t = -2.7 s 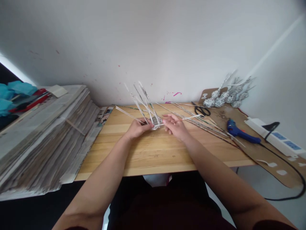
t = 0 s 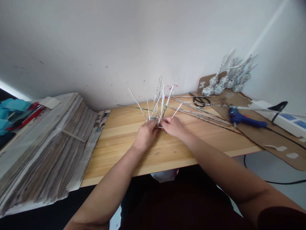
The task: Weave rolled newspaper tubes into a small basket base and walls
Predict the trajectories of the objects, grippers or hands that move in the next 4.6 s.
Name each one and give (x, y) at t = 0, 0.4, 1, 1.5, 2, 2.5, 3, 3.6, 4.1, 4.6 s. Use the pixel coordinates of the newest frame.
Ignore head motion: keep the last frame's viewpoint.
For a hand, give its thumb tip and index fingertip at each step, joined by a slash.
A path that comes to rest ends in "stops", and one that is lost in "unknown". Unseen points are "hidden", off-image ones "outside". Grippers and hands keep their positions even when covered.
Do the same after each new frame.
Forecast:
left hand: (158, 129)/(160, 127) (157, 126)/(158, 125) (159, 125)/(159, 125) (157, 123)/(155, 128) (157, 124)/(156, 125) (154, 122)/(154, 125) (156, 125)/(156, 125) (154, 121)/(154, 124) (155, 123)/(157, 122) (152, 128)/(156, 124)
right hand: (157, 120)/(159, 128) (156, 124)/(156, 124) (157, 123)/(160, 124) (159, 118)/(158, 124) (162, 118)/(161, 118) (159, 122)/(161, 124) (161, 124)/(159, 124) (158, 123)/(161, 127) stops

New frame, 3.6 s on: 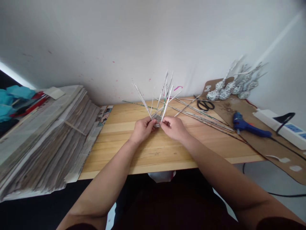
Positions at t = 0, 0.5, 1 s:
left hand: (156, 121)/(156, 124) (157, 123)/(159, 122) (154, 127)/(158, 124)

